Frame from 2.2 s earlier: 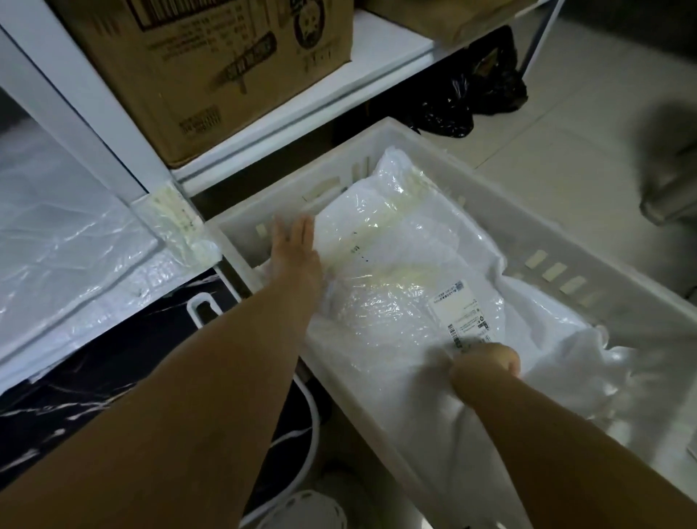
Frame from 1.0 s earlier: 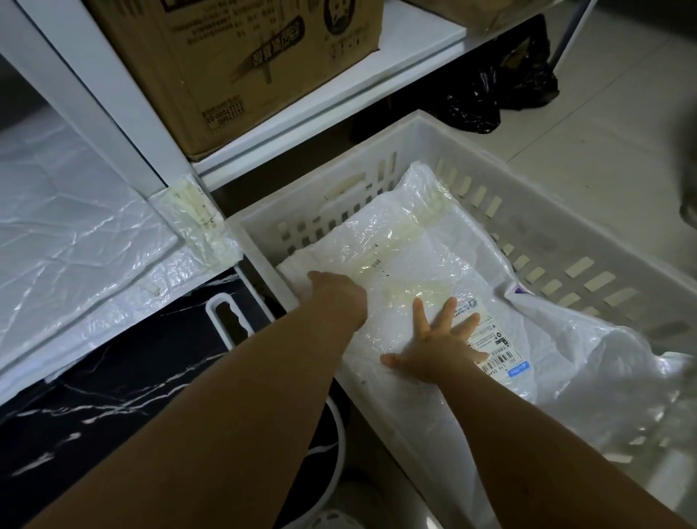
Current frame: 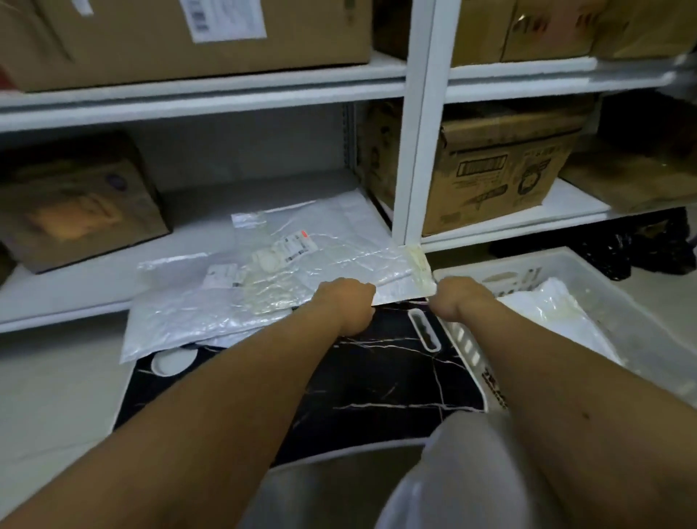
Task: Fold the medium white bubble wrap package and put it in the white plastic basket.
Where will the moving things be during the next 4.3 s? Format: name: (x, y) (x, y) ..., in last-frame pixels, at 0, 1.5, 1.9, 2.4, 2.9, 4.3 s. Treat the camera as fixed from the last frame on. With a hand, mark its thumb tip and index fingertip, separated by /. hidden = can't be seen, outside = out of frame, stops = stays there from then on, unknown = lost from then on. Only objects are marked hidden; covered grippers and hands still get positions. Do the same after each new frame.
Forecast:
white bubble mailer with orange-marked label: (321, 251) (316, 282) (306, 342) (304, 352) (304, 358) (309, 378)
left hand: (372, 303)/(366, 294) (186, 329)/(169, 309) (190, 455)/(163, 447) (216, 428)/(186, 394) (242, 431)/(230, 395) (279, 365)/(265, 327)
right hand: (432, 300)/(440, 300) (251, 378)/(247, 326) (252, 484)/(253, 465) (284, 456)/(286, 428) (259, 441)/(271, 412) (281, 358)/(285, 326)

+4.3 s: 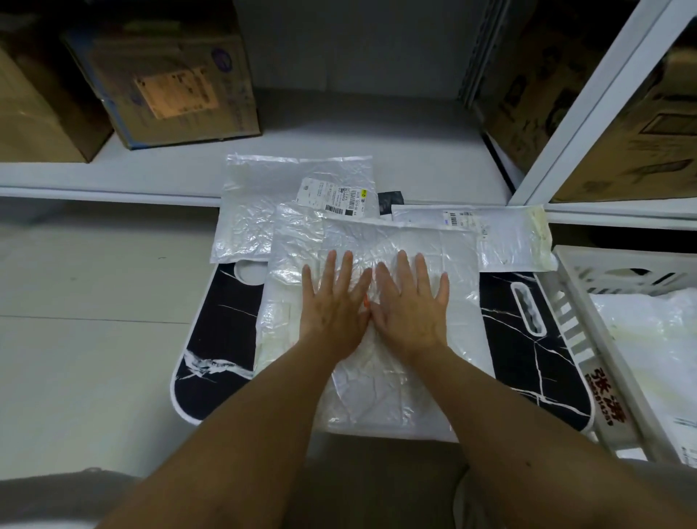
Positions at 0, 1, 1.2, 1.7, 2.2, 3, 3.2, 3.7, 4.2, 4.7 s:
left hand: (372, 305)/(365, 261) (368, 282)/(358, 247) (366, 284)/(356, 250) (349, 279)/(332, 242) (353, 375)/(345, 336) (354, 360)/(311, 326) (360, 344)/(324, 310) (359, 310)/(339, 303) (371, 306)/(357, 270) (370, 281)/(350, 249)
right hand: (375, 299)/(384, 266) (368, 282)/(378, 252) (366, 285)/(378, 256) (390, 279)/(412, 251) (357, 382)/(368, 354) (403, 367)/(437, 337) (407, 338)/(438, 309) (394, 303)/(400, 307) (385, 301)/(390, 277) (379, 284)/(392, 256)

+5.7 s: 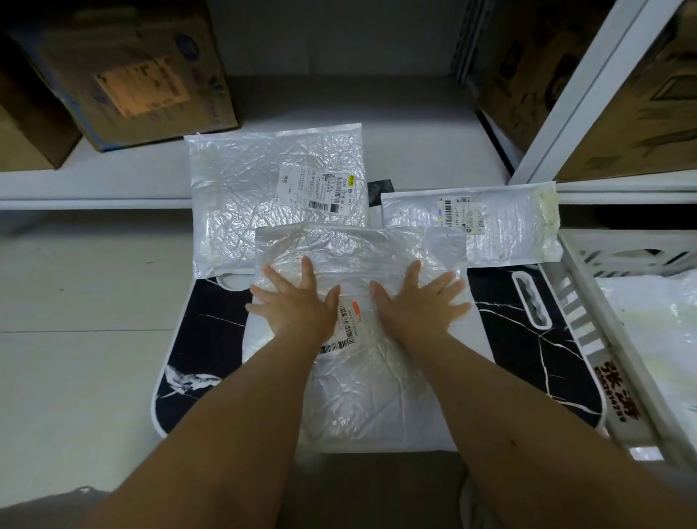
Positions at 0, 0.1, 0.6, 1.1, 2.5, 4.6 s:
white bubble mailer with orange-marked label: (365, 333) (364, 332) (367, 328) (368, 321) (663, 306) (599, 372)
left hand: (339, 284)/(304, 252) (332, 288)/(300, 257) (272, 328)/(261, 290) (274, 373)/(237, 345) outside/(691, 316) (611, 383)/(596, 355)
right hand: (375, 281)/(420, 261) (384, 282)/(433, 268) (433, 323)/(433, 307) (465, 366)/(495, 351) outside (589, 366)/(636, 348)

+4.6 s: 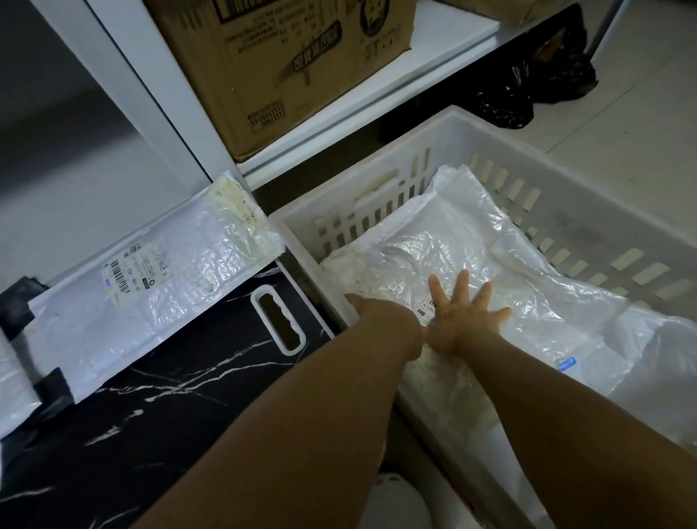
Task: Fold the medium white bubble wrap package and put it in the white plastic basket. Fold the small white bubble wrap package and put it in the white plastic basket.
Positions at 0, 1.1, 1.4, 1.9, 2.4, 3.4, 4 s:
white bubble mailer with orange-marked label: (446, 289) (430, 265) stops
smaller white bubble mailer with yellow-marked label: (13, 387) (13, 387) outside (35, 336) (56, 356) (189, 388) (206, 395)
left hand: (411, 345)/(395, 314) outside outside outside outside outside outside
right hand: (403, 323)/(435, 272) outside/(55, 317) outside (15, 400)/(55, 346) outside outside/(105, 493) outside

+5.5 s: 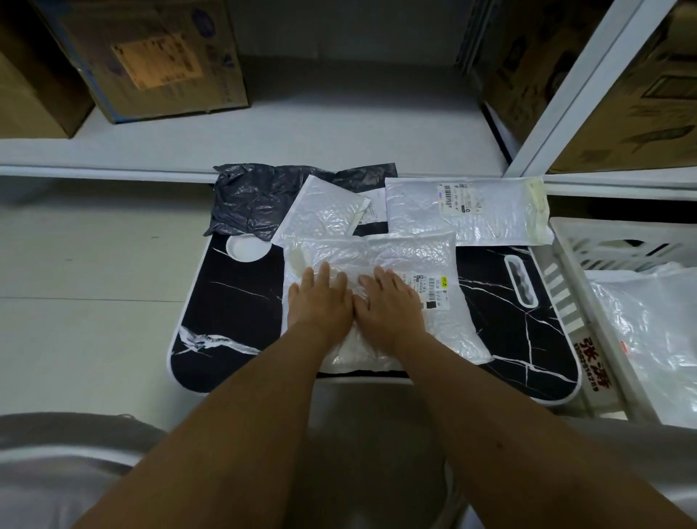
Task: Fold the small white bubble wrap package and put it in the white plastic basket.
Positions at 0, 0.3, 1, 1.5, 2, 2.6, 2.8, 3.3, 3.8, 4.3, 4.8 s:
smaller white bubble mailer with yellow-marked label: (376, 300) (374, 301) (372, 306) (373, 318) (374, 314) (375, 312) (371, 315) (369, 313) (373, 319) (372, 320) (366, 332)
left hand: (347, 288)/(341, 267) (355, 279)/(338, 266) (356, 283)/(343, 256) (366, 335)/(363, 293) (360, 319)/(324, 290) (344, 293)/(330, 279) (342, 289)/(335, 260) (351, 288)/(323, 260) (373, 326)/(361, 292) (376, 336)/(356, 300) (325, 345)/(310, 307)
right hand: (357, 294)/(360, 276) (363, 282)/(378, 270) (381, 277)/(401, 262) (372, 331)/(374, 307) (369, 330)/(374, 328) (351, 299)/(358, 290) (350, 294)/(356, 270) (384, 287)/(417, 265) (389, 326)/(411, 302) (386, 332)/(404, 310) (335, 360)/(338, 335)

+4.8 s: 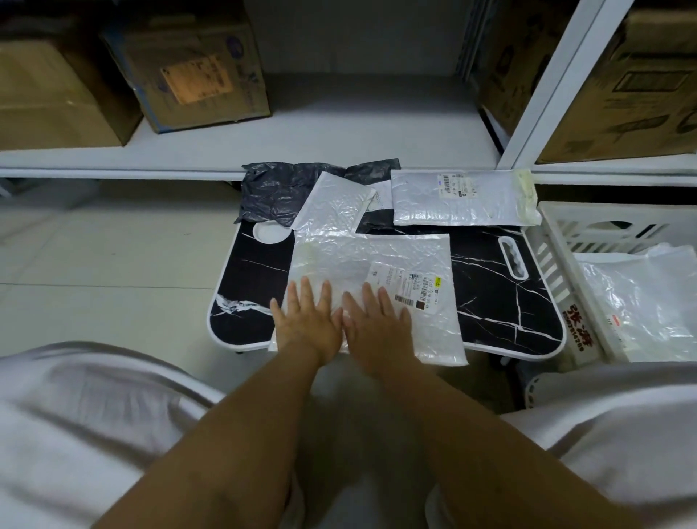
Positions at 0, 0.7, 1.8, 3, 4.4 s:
smaller white bubble mailer with yellow-marked label: (372, 297) (374, 294) (371, 294) (384, 279) outside
left hand: (338, 306)/(325, 277) (343, 296)/(315, 280) (340, 268)/(326, 251) (305, 253)/(307, 230) (675, 420)/(675, 426)
right hand: (346, 318)/(349, 301) (345, 302)/(358, 287) (365, 268)/(389, 255) (445, 267)/(450, 267) outside

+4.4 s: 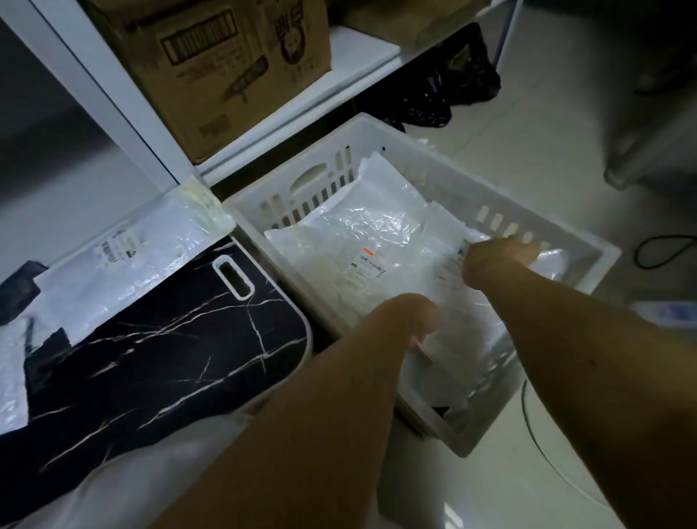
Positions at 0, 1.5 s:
smaller white bubble mailer with yellow-marked label: (463, 294) (442, 304)
left hand: (423, 330)/(421, 341) (414, 323)/(404, 312)
right hand: (475, 266)/(491, 249) (414, 302)/(434, 297)

